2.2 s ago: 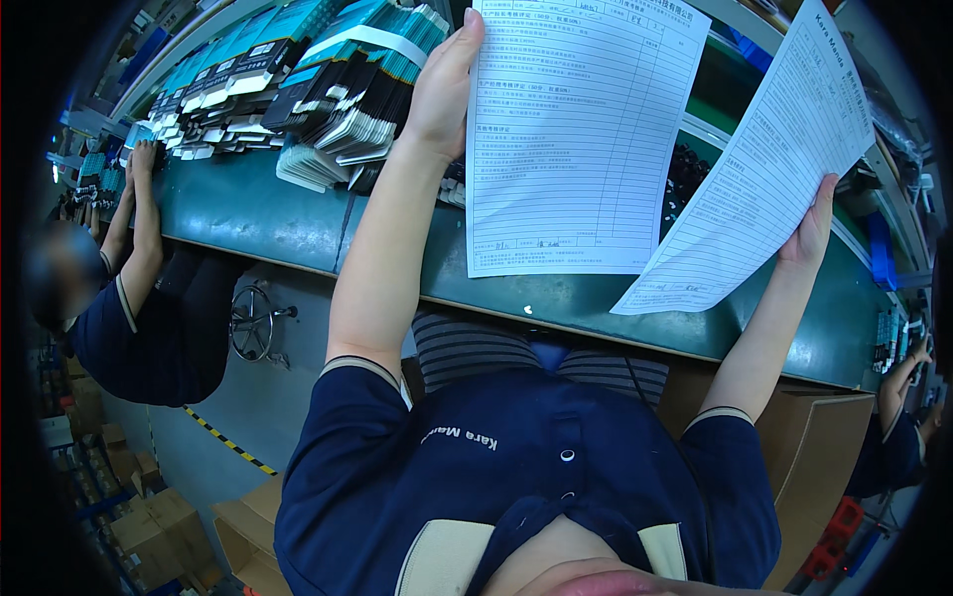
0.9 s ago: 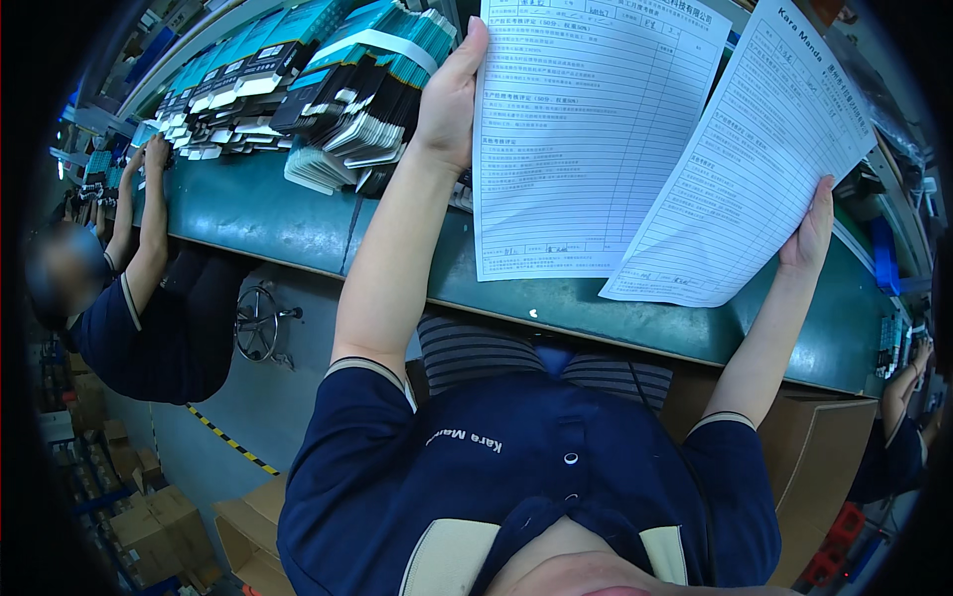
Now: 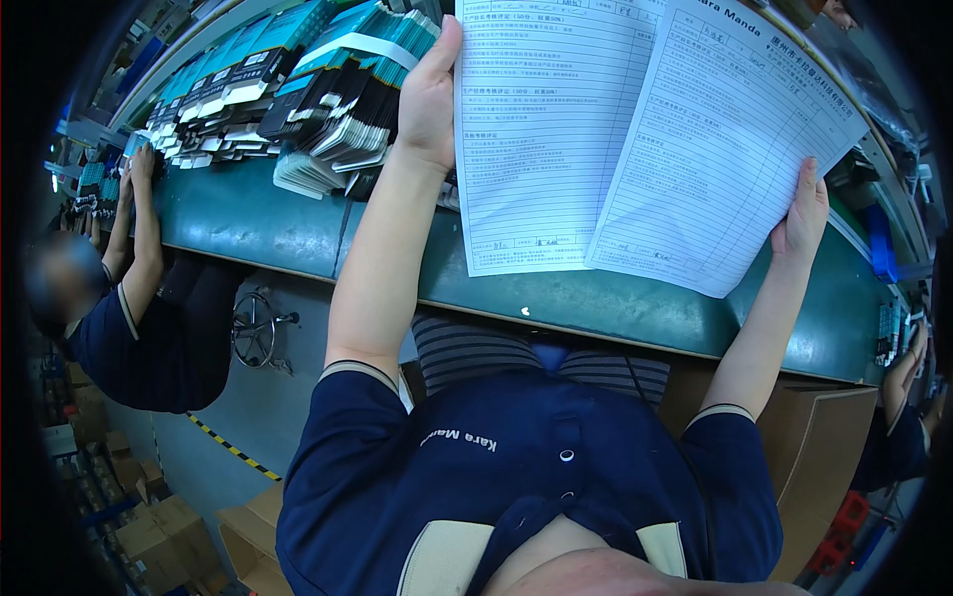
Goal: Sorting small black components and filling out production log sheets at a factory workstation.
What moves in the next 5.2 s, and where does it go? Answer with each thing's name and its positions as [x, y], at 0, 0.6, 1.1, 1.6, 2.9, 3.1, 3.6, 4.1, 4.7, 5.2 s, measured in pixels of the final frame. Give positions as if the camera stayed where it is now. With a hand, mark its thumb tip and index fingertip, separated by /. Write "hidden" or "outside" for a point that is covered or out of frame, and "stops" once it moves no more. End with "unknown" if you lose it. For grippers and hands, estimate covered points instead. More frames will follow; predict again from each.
printed log sheet: [543, 127] [561, 121] [551, 120] [553, 107] [551, 104] [547, 101] [547, 111] [550, 138] [557, 126] [525, 118]
printed log sheet: [718, 149] [784, 163] [750, 166] [742, 164] [739, 166] [733, 170] [733, 172] [746, 162] [762, 155] [686, 152]
left hand: [438, 28]/[508, 20] [425, 25]/[489, 15] [415, 28]/[482, 17] [410, 31]/[481, 16] [406, 30]/[481, 17] [402, 31]/[474, 17] [403, 30]/[478, 15] [416, 27]/[481, 19] [421, 27]/[483, 12] [431, 25]/[502, 13]
right hand: [809, 160]/[791, 148] [853, 193]/[834, 167] [838, 180]/[827, 171] [834, 178]/[821, 166] [831, 175]/[818, 163] [830, 175]/[817, 164] [830, 174]/[817, 164] [835, 176]/[823, 167] [843, 183]/[826, 164] [785, 154]/[768, 143]

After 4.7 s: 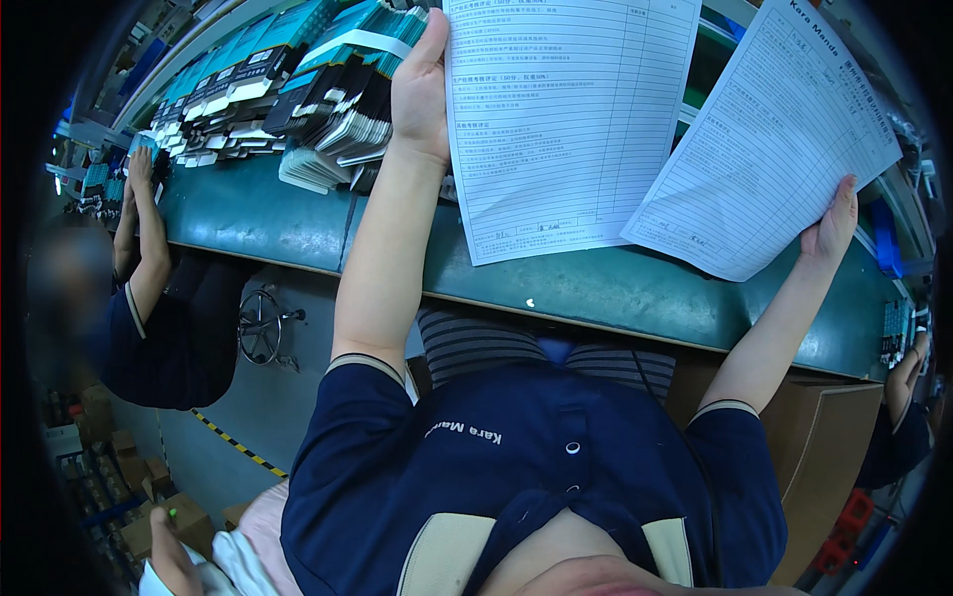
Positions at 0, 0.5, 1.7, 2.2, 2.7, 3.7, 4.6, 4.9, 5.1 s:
printed log sheet: [563, 119] [530, 111] hidden hidden hidden hidden hidden hidden hidden
printed log sheet: [767, 149] [692, 146] [221, 85] [230, 413] [282, 447] [151, 481] [195, 509] [195, 500] [193, 491]
black pen: hidden hidden [683, 10] [315, 417] [314, 445] [179, 523] [156, 505] [151, 500] [144, 494]
left hand: [425, 22]/[486, 6] [435, 20]/[505, 8] [138, 124]/[126, 87] [222, 416]/[187, 387] [258, 470]/[214, 428] [183, 523]/[189, 520] [170, 528]/[178, 531] [165, 523]/[173, 526] [151, 510]/[154, 507]
right hand: [848, 177]/[831, 158] [790, 148]/[773, 137] outside [323, 402]/[259, 407] [316, 429]/[276, 410] [400, 302]/[360, 296] [393, 310]/[371, 298] stops

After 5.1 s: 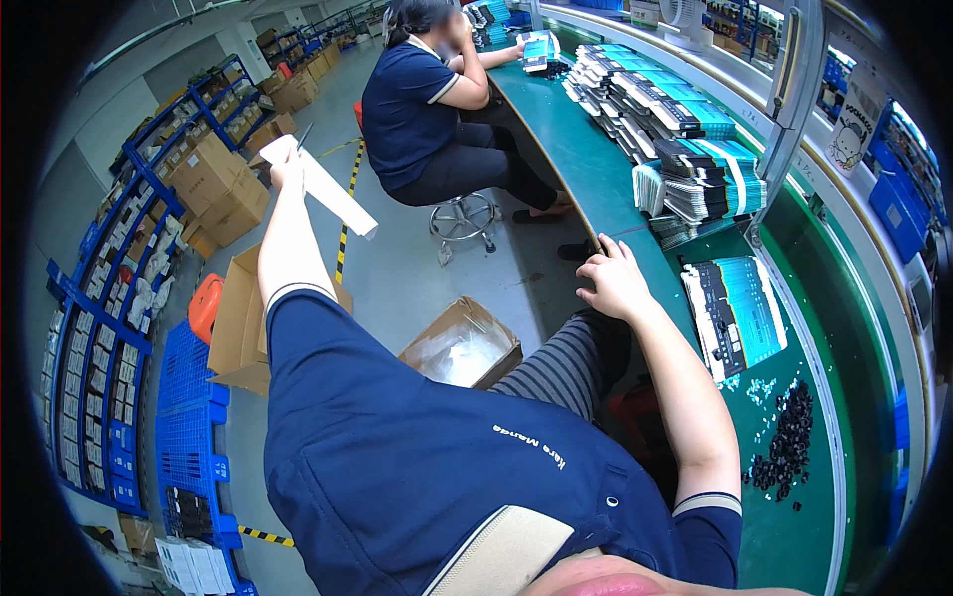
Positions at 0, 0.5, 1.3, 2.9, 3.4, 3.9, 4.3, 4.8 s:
printed log sheet: [323, 186] [342, 190] [349, 200] [349, 190] [351, 194] [349, 200] [340, 203] [350, 220]
black pen: [304, 137] [317, 142] [331, 150] [333, 137] [332, 142] [329, 149] [324, 150] hidden
left hand: [293, 145]/[294, 149] [307, 149]/[308, 154] [322, 158]/[320, 163] [321, 147]/[323, 151] [322, 149]/[324, 155] [319, 156]/[321, 160] [314, 159]/[316, 163] [324, 161]/[325, 168]

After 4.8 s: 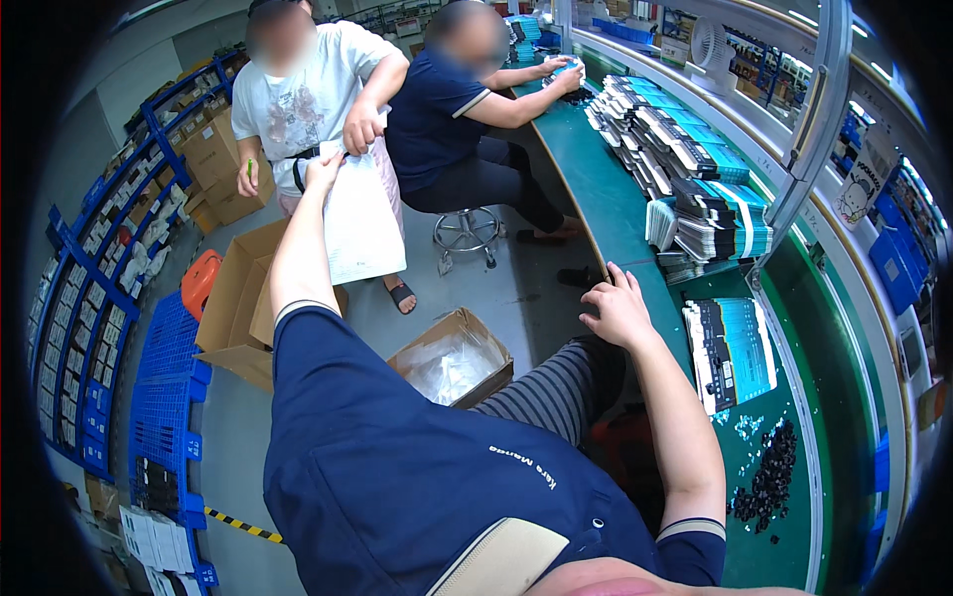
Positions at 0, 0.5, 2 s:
printed log sheet: [360, 216] [386, 231] [308, 351]
left hand: [343, 153]/[342, 160] [390, 169]/[388, 158] [681, 466]/[683, 460]
right hand: [585, 320]/[587, 302] [587, 318]/[588, 302] [807, 383]/[812, 371]

